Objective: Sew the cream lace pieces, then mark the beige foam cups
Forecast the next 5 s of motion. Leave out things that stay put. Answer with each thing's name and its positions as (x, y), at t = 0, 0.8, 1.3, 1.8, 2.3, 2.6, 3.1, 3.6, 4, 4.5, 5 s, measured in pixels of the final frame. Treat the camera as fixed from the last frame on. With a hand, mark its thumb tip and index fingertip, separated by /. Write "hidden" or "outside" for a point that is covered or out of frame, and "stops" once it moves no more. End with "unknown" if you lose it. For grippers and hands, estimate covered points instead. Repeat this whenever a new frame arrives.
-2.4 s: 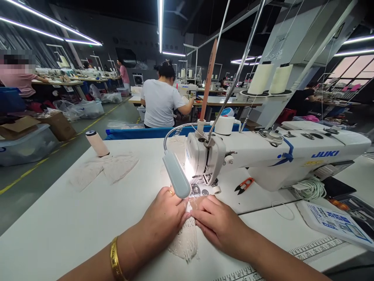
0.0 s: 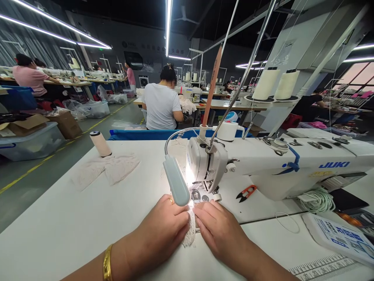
cream lace piece: (189, 226) hidden hidden hidden outside (190, 250) (185, 227) (187, 221) stops
orange thread snips: (247, 194) (247, 194) (247, 194) (247, 194) (247, 194) (247, 194) (247, 194) (242, 196) (239, 200) (235, 193) (232, 185)
left hand: (188, 216)/(186, 229) (183, 190)/(182, 193) (193, 255)/(183, 259) (219, 254)/(217, 243) (186, 225)/(182, 237) (176, 196)/(178, 207) (176, 209)/(191, 206) (199, 230)/(193, 235) (189, 216)/(189, 228) (192, 215)/(187, 231) (183, 194)/(180, 205)
right hand: (203, 218)/(199, 229) (200, 216)/(195, 224) (196, 215)/(195, 222) (208, 207)/(196, 208) (200, 220)/(202, 223) (206, 188)/(213, 196) (211, 222)/(218, 234) (245, 200)/(237, 199) (242, 197)/(235, 204) (203, 218)/(200, 218) (207, 192)/(208, 199)

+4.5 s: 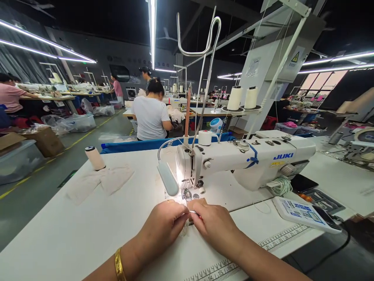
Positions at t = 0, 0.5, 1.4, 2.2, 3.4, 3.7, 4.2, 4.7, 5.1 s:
left hand: (185, 211)/(181, 225) (177, 196)/(175, 205) (179, 199)/(176, 207) unknown
right hand: (195, 214)/(193, 215) (197, 192)/(199, 197) (182, 197)/(187, 199) (181, 193)/(184, 194) (178, 195)/(182, 195) (180, 193)/(183, 195) stops

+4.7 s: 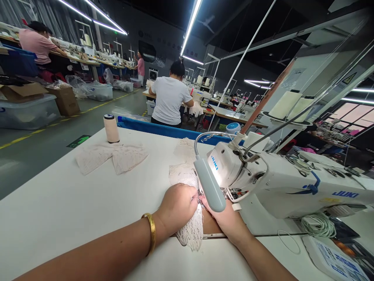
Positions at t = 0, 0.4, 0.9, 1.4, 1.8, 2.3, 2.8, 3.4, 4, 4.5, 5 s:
left hand: (200, 197)/(197, 208) (194, 198)/(189, 206) (193, 198)/(188, 204) (192, 198)/(189, 204) (193, 198)/(189, 205) stops

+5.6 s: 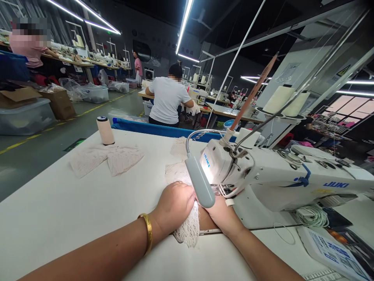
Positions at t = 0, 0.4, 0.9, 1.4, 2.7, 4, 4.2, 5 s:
cream lace piece: (188, 222) (189, 222) (188, 236) (186, 242) (186, 239) (189, 235) (189, 235) (190, 229)
left hand: (190, 194)/(190, 205) (189, 200)/(192, 205) (185, 218)/(184, 222) (190, 200)/(190, 210) (191, 204)/(191, 207) (192, 205)/(194, 206) (193, 205)/(196, 210) (193, 202)/(196, 207)
right hand: (193, 193)/(198, 198) (207, 201)/(206, 200) (228, 218)/(223, 213) (208, 219)/(197, 221) (207, 221)/(195, 224) (208, 217)/(200, 223) stops

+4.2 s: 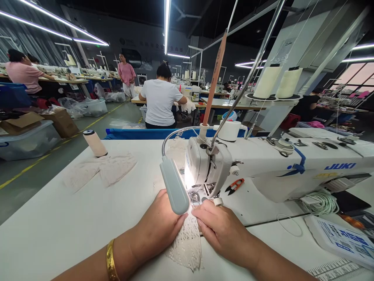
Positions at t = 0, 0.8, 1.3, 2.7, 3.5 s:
cream lace piece: (186, 239) (186, 233) (186, 234) (184, 237) (185, 230)
right hand: (203, 218)/(195, 223) (204, 221)/(194, 226) (203, 226)/(193, 231) stops

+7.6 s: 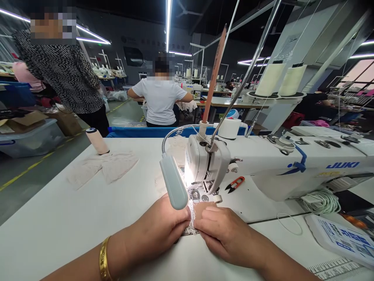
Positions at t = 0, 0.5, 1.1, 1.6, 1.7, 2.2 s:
cream lace piece: (191, 212) (189, 210) (163, 183) (162, 183) (161, 184) (162, 181)
left hand: (191, 218)/(190, 230) (188, 211)/(191, 221) (191, 208)/(192, 219) (181, 217)/(185, 226) (183, 216)/(183, 232) (189, 208)/(185, 224)
right hand: (205, 228)/(200, 238) (204, 223)/(196, 229) (204, 221)/(192, 223) (203, 218)/(196, 224) (204, 218)/(198, 228) (201, 217)/(189, 214)

